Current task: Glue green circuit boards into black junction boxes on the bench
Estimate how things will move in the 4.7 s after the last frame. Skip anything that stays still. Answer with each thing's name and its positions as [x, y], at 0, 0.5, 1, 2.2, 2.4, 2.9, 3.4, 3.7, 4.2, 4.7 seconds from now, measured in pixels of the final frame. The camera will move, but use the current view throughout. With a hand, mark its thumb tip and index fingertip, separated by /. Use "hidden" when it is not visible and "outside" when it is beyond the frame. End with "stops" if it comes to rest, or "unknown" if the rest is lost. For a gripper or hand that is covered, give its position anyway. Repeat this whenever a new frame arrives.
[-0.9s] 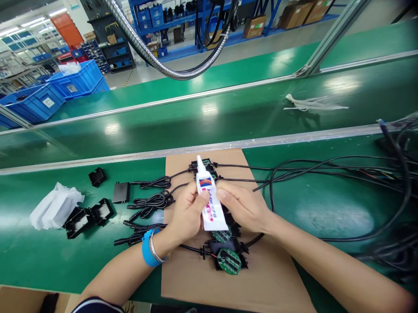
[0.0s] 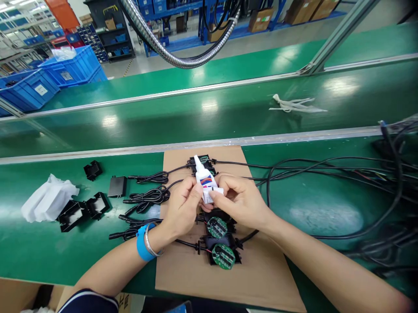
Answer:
white glue tube: [206, 183] [206, 182] [211, 184] [201, 151] [204, 150] [210, 147] [207, 145] [213, 153] [207, 163] [215, 160]
left hand: [207, 183]/[205, 192] [211, 187]/[210, 188] [211, 186]/[222, 192] [214, 195]/[214, 175] [213, 193]/[213, 174] [212, 192]/[212, 175] [212, 192]/[212, 175] [207, 205]/[214, 189] [206, 210]/[214, 192] [205, 210]/[213, 191]
right hand: [209, 192]/[226, 200] [215, 199]/[213, 196] [211, 192]/[208, 180] [195, 157]/[205, 156] [198, 156]/[207, 155] [204, 153]/[213, 152] [202, 151]/[212, 149] [206, 158]/[215, 159] [203, 168]/[211, 168] [210, 165]/[219, 165]

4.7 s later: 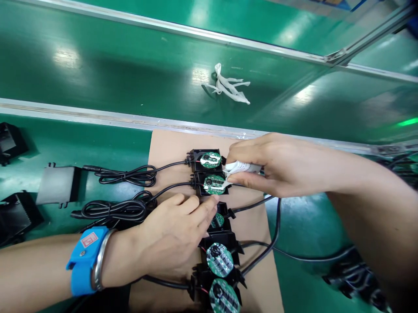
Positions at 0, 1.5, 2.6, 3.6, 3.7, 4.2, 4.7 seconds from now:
white glue tube: [240, 169] [230, 265] [240, 262] outside outside outside outside
left hand: [203, 233]/[217, 206] [186, 215]/[190, 212] [185, 210]/[193, 201] outside/[233, 310] outside/[229, 303] outside/[220, 290] outside/[226, 306]
right hand: [231, 175]/[246, 179] [232, 239]/[227, 240] [238, 245]/[239, 242] [245, 281]/[245, 281] [235, 280]/[236, 278] [246, 295]/[244, 290] [252, 286]/[252, 279]

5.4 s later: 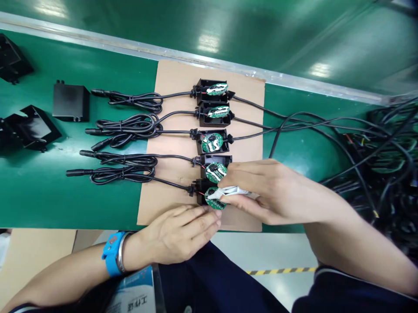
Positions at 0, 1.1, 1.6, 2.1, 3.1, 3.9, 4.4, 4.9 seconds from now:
white glue tube: [231, 191] [239, 188] [280, 174] [294, 134] [312, 81] stops
black junction box with wired green circuit board: [213, 197] [213, 197] [213, 197] [213, 197] [226, 194] [212, 187] stops
left hand: [202, 232]/[218, 224] [202, 230]/[217, 223] [194, 227]/[213, 220] [194, 223]/[212, 220] [201, 204]/[196, 198] [194, 193]/[200, 190] [194, 186]/[193, 189] [191, 208]/[204, 186]
right hand: [226, 198]/[224, 197] [235, 192]/[231, 192] [278, 173]/[271, 171] unknown

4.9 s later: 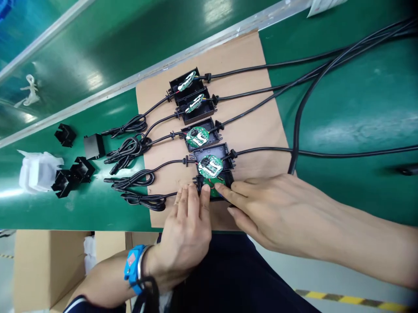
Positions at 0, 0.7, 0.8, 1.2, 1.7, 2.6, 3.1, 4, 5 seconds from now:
black junction box with wired green circuit board: [214, 186] [217, 187] [218, 186] [217, 185] [210, 197] stops
black junction box with wired green circuit board: [212, 164] [212, 164] [212, 164] [212, 164] [212, 163] [212, 160] [210, 161] [213, 159] [218, 152]
left hand: [193, 211]/[205, 186] [207, 202]/[218, 198] [205, 202]/[217, 196] [214, 208]/[226, 187] [186, 179]/[198, 168] [190, 166]/[188, 168] [186, 163]/[194, 161] [189, 165]/[198, 153] [207, 167]/[211, 166]
right hand: [235, 204]/[221, 192] [246, 198]/[245, 203] [243, 190]/[244, 195] [243, 182]/[244, 190] [244, 162]/[237, 158] [229, 168]/[221, 167] [221, 170]/[214, 169] [222, 171]/[224, 175] [239, 173]/[235, 167]

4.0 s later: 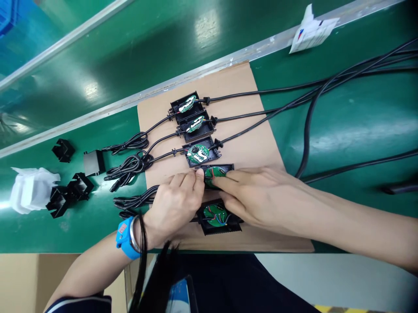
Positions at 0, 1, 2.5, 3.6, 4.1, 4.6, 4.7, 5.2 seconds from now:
black junction box with wired green circuit board: [216, 177] [220, 171] [210, 173] [209, 187] [204, 186] stops
left hand: [193, 183]/[201, 171] [211, 186]/[214, 184] [211, 191]/[225, 177] [212, 210]/[222, 192] [179, 160]/[179, 150] [190, 166]/[179, 171] [192, 166]/[179, 170] [174, 167]/[177, 169]
right hand: [226, 189]/[227, 193] [243, 193]/[238, 186] [239, 173]/[245, 186] [239, 184]/[237, 195] [239, 143]/[227, 136] [222, 157]/[212, 163] [215, 159]/[212, 165] [214, 166]/[201, 160]

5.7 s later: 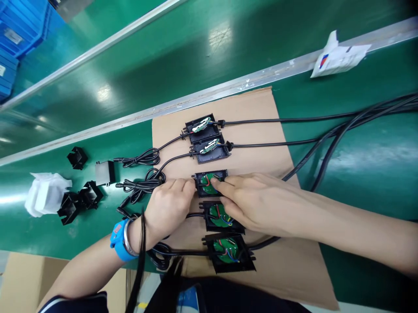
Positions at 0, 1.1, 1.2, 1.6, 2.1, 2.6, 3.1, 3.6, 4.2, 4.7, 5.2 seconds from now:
black junction box with wired green circuit board: [211, 183] [217, 184] [218, 184] [216, 182] [216, 182] [216, 178] [216, 179] [215, 195] stops
black junction box with wired green circuit board: [210, 148] [210, 148] [210, 148] [210, 148] [210, 148] [210, 148] [210, 148] [208, 146] [204, 149] [210, 163] [210, 164]
left hand: [189, 188]/[192, 187] [210, 200]/[214, 198] [210, 201]/[215, 198] [218, 201]/[223, 183] [212, 201]/[223, 189] [220, 198]/[222, 191] [215, 199]/[226, 183] [182, 158]/[185, 159] [186, 159]/[188, 161] [192, 166]/[193, 174] [189, 167]/[186, 169]
right hand: [224, 195]/[213, 185] [239, 182]/[244, 192] [242, 179]/[250, 193] [237, 180]/[241, 191] [237, 180]/[239, 187] [235, 179]/[238, 187] [239, 177]/[231, 185] [243, 146]/[229, 135] [223, 153]/[214, 153] [227, 172]/[215, 167] [226, 172]/[223, 174]

